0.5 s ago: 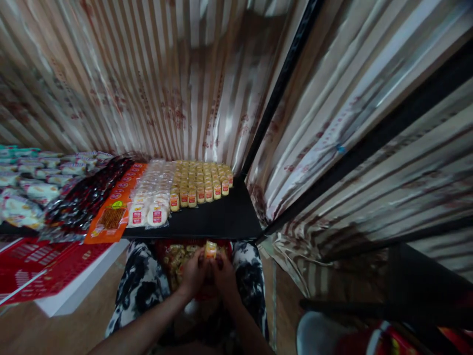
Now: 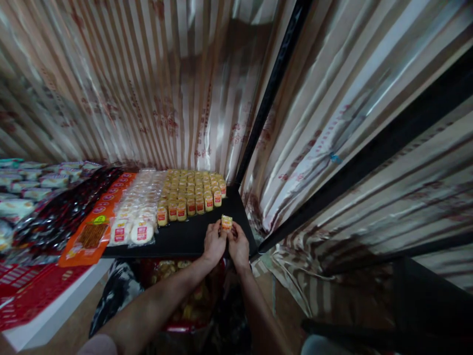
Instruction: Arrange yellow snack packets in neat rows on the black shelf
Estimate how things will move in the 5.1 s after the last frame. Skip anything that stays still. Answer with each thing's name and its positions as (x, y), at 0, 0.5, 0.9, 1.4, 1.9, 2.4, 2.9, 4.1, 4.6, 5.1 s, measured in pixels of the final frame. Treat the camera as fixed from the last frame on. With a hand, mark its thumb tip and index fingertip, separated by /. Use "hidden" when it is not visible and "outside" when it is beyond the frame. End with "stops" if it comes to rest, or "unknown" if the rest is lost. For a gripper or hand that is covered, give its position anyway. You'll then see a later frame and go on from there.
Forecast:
yellow snack packet with red label: (226, 223) (232, 195) (226, 193) stops
yellow snack packet with red label: hidden hidden hidden hidden hidden hidden hidden hidden (172, 284) (190, 273)
left hand: (222, 230)/(221, 221) (231, 203)/(231, 199) (225, 203)/(225, 200) (223, 203)/(224, 199) (221, 202)/(223, 199) (217, 228)/(223, 224) (169, 285)/(173, 281) (163, 292)/(164, 288) (164, 284)/(171, 281) (190, 257)/(200, 259)
right hand: (228, 231)/(229, 222) (233, 200)/(234, 194) (227, 197)/(227, 192) (226, 196)/(227, 194) (226, 197)/(227, 193) (228, 203)/(230, 199) (180, 275)/(176, 273) (175, 291)/(170, 290) (175, 287)/(172, 276) unknown

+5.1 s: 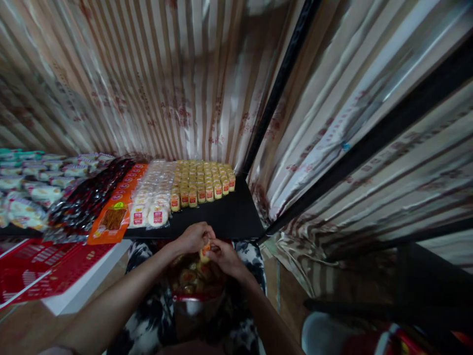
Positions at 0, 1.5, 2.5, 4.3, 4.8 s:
yellow snack packet with red label: (205, 250) (235, 186) stops
left hand: (205, 237)/(214, 240) (236, 195)/(237, 190) (232, 203)/(236, 201) unknown

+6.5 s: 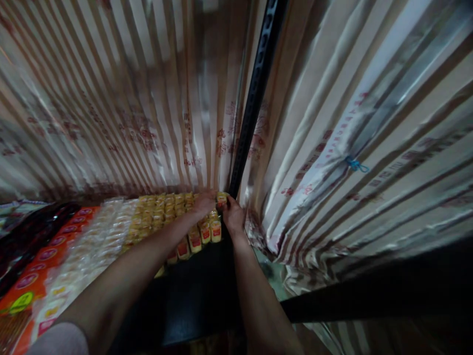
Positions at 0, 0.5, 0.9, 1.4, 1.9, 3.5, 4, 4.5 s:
left hand: (213, 200)/(220, 193) (214, 200)/(220, 202) (216, 202)/(218, 205) (217, 203)/(221, 204) (221, 249)/(231, 241) unknown
right hand: (225, 204)/(225, 196) (220, 205)/(221, 203) (221, 209)/(219, 204) (227, 210)/(225, 202) (221, 242)/(219, 234) outside outside outside

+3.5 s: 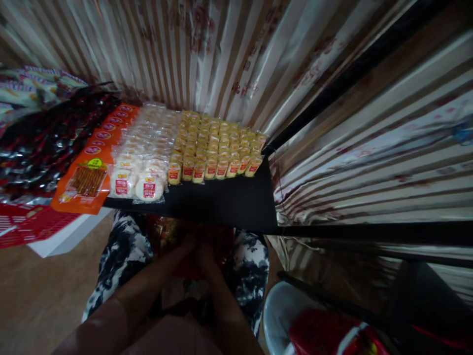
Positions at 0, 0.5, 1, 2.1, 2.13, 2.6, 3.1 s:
yellow snack packet with red label: hidden hidden hidden (255, 208) (257, 205) (283, 154) (276, 142)
right hand: (198, 244)/(195, 235) (199, 242)/(195, 232) (199, 244)/(198, 236) (259, 213)/(258, 204) (262, 210)/(261, 201) (288, 163)/(291, 152) (278, 149)/(280, 141)

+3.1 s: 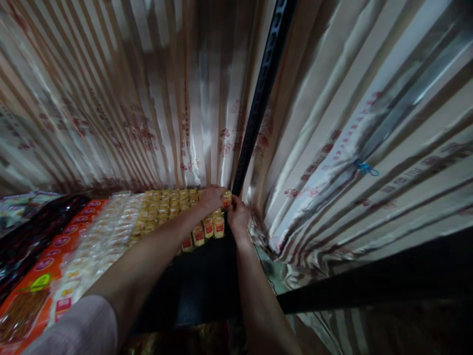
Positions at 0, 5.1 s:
left hand: (222, 197)/(226, 192) outside
right hand: (231, 204)/(231, 195) outside/(172, 344)

